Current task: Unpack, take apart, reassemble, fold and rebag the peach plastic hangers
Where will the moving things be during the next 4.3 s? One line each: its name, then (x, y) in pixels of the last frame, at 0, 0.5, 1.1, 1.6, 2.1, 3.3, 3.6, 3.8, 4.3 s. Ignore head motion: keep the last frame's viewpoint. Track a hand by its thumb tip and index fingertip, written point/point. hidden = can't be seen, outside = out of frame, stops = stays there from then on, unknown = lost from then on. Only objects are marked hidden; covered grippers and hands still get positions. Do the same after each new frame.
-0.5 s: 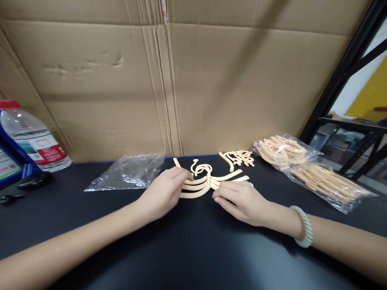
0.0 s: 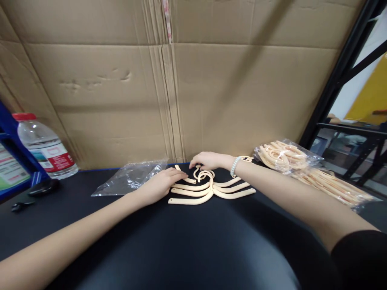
peach plastic hanger hook: (196, 172) (214, 134) (229, 181) (226, 183) (222, 183) (225, 185) (226, 186) (218, 190) (212, 185)
peach plastic hanger arm: (184, 177) (177, 167) (197, 197) (191, 193) (190, 200) (192, 201) (190, 197) (191, 193) (188, 192)
left hand: (172, 180)/(189, 178) (174, 173)/(183, 173) (202, 201)/(197, 206) (201, 199)/(194, 193) (204, 202)/(196, 204) (207, 205)/(198, 205) (210, 207)/(201, 197) (215, 212)/(205, 205) (211, 205)/(201, 201)
right hand: (197, 165)/(192, 168) (209, 146)/(212, 146) (220, 193)/(222, 196) (219, 196)/(221, 199) (216, 196)/(219, 198) (215, 199)/(221, 199) (212, 204)/(220, 205) (214, 198)/(213, 196) (235, 169)/(232, 173)

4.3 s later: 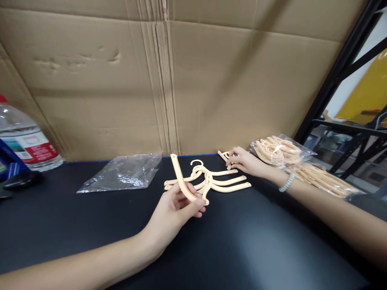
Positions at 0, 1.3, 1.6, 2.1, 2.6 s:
peach plastic hanger hook: (209, 179) (205, 193) (207, 192) (200, 177) (214, 156)
peach plastic hanger arm: (183, 186) (183, 188) (185, 187) (174, 187) (177, 180)
peach plastic hanger arm: (226, 159) (219, 182) (221, 182) (232, 184) (245, 172)
left hand: (207, 199)/(197, 195) (209, 206)/(199, 199) (210, 207)/(198, 199) (202, 197)/(189, 196) (188, 175)/(181, 183)
right hand: (231, 164)/(228, 167) (209, 205)/(207, 195) (209, 208)/(210, 201) (217, 201)/(221, 196) (242, 179)/(245, 172)

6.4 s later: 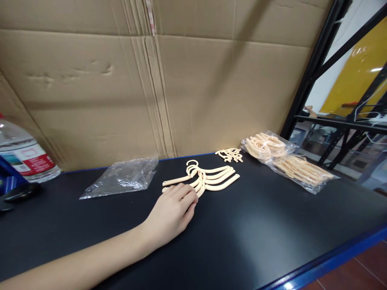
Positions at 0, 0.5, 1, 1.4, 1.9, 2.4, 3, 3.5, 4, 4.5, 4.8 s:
peach plastic hanger: (204, 181) (204, 181) (204, 181) (202, 178) (197, 170) stops
peach plastic hanger: (203, 176) (203, 176) (203, 176) (201, 174) (197, 166) stops
peach plastic hanger: (199, 171) (199, 171) (199, 171) (199, 169) (196, 163) stops
peach plastic hanger hook: (199, 176) (199, 176) (199, 176) (199, 172) (193, 161) (194, 161) (194, 161) (195, 159) (199, 151) (196, 153) (197, 155)
peach plastic hanger arm: (197, 194) (197, 194) (197, 194) (191, 190) (179, 178) (188, 176) (188, 176) (186, 178) (185, 175) stops
peach plastic hanger arm: (222, 186) (222, 186) (222, 186) (211, 185) (206, 172) (211, 171) (211, 171) (213, 170) (214, 173) stops
small peach hanger end clip: hidden hidden hidden hidden hidden hidden (236, 154) (232, 142) (226, 152) (239, 158) (236, 160)
left hand: (193, 202)/(196, 207) (192, 201)/(195, 205) (192, 205)/(194, 202) (198, 204)/(192, 180) (162, 168)/(154, 156) (184, 185)/(188, 172) (189, 192)/(191, 178) (180, 179)/(182, 182) (181, 179)/(181, 180) (182, 180)/(186, 177) (182, 180)/(185, 177)

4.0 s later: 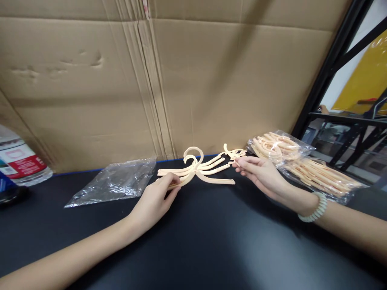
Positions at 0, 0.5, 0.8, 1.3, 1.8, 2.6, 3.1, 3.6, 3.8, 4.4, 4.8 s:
peach plastic hanger hook: (199, 154) (196, 156) (196, 158) (197, 161) (195, 153) (199, 165) (206, 183) (198, 179) stops
peach plastic hanger arm: (181, 182) (179, 184) (178, 184) (179, 185) (180, 183) (178, 195) (181, 206) (177, 202) (171, 204) stops
peach plastic hanger arm: (216, 180) (214, 180) (214, 180) (215, 182) (215, 179) (220, 189) (226, 199) (216, 194) stops
small peach hanger end clip: (230, 155) (240, 163) (236, 167) (236, 170) (242, 165) (248, 179) (253, 189) (247, 192) stops
small peach hanger end clip: hidden hidden hidden hidden hidden hidden hidden hidden hidden (234, 155) (240, 145)
left hand: (177, 187)/(178, 187) (178, 187)/(183, 184) (178, 187)/(182, 184) (179, 188)/(183, 185) (178, 187)/(183, 183) (174, 196)/(180, 189) (179, 206)/(182, 203) (172, 191)/(174, 190) (168, 184)/(173, 183) (172, 187)/(174, 189) (166, 177)/(168, 178)
right hand: (238, 161)/(237, 162) (234, 172)/(237, 170) (236, 172)/(239, 174) (233, 175)/(240, 178) (232, 174)/(240, 175) (249, 167)/(249, 168) (253, 189)/(247, 182) (243, 175)/(244, 177) (242, 166)/(238, 167) (233, 164)/(230, 168) (252, 143)/(248, 142)

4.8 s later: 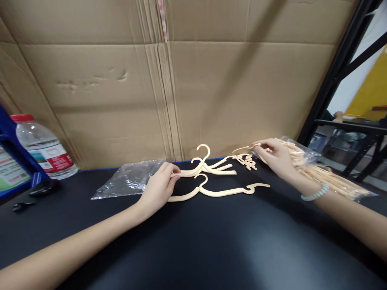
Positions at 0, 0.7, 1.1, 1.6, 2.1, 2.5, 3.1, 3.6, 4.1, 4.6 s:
peach plastic hanger: (202, 167) (200, 168) (200, 169) (202, 170) (204, 172) (202, 167) (198, 194) (200, 196) (201, 193) (202, 191)
small peach hanger end clip: (245, 148) (236, 156) (244, 158) (242, 162) (244, 162) (250, 159) (252, 189) (253, 195) (251, 188) (252, 188)
left hand: (178, 175)/(179, 176) (177, 180)/(183, 179) (177, 180)/(181, 179) (177, 180)/(181, 179) (178, 181)/(183, 179) (184, 184)/(187, 180) (174, 206)/(176, 205) (179, 206)/(181, 205) (179, 200)/(184, 197) (187, 200)/(188, 203)
right hand: (256, 147)/(252, 146) (242, 167)/(243, 162) (241, 169)/(244, 170) (238, 172)/(243, 175) (239, 173)/(246, 174) (240, 169)/(247, 170) (258, 152)/(259, 160) (239, 203)/(242, 202) (237, 192)/(238, 191) (237, 192)/(240, 191)

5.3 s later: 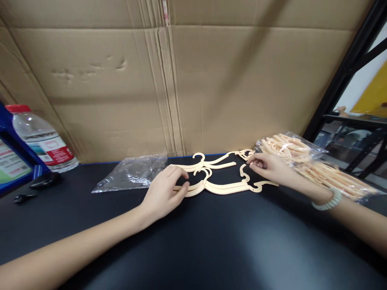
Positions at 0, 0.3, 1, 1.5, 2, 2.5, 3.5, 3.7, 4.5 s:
peach plastic hanger: (203, 166) (203, 166) (202, 166) (201, 155) (205, 163) (205, 165) (204, 166) (205, 166) (208, 167)
small peach hanger end clip: hidden (252, 156) (250, 151) (241, 149) (254, 148) (254, 155) (254, 152) (252, 155) (257, 155)
left hand: (185, 182)/(188, 181) (182, 170)/(186, 167) (178, 172)/(182, 174) (178, 173)/(181, 171) (177, 175)/(185, 175) (177, 176)/(185, 176) (177, 177)/(184, 177) (176, 177)/(185, 177) (181, 178)/(188, 178)
right hand: (250, 166)/(248, 166) (256, 161)/(251, 163) (258, 149)/(254, 151) (256, 151)/(256, 149) (248, 162)/(252, 163) (246, 165)/(248, 169) (249, 161)/(249, 164) (247, 166)/(248, 168) (246, 167)/(255, 168)

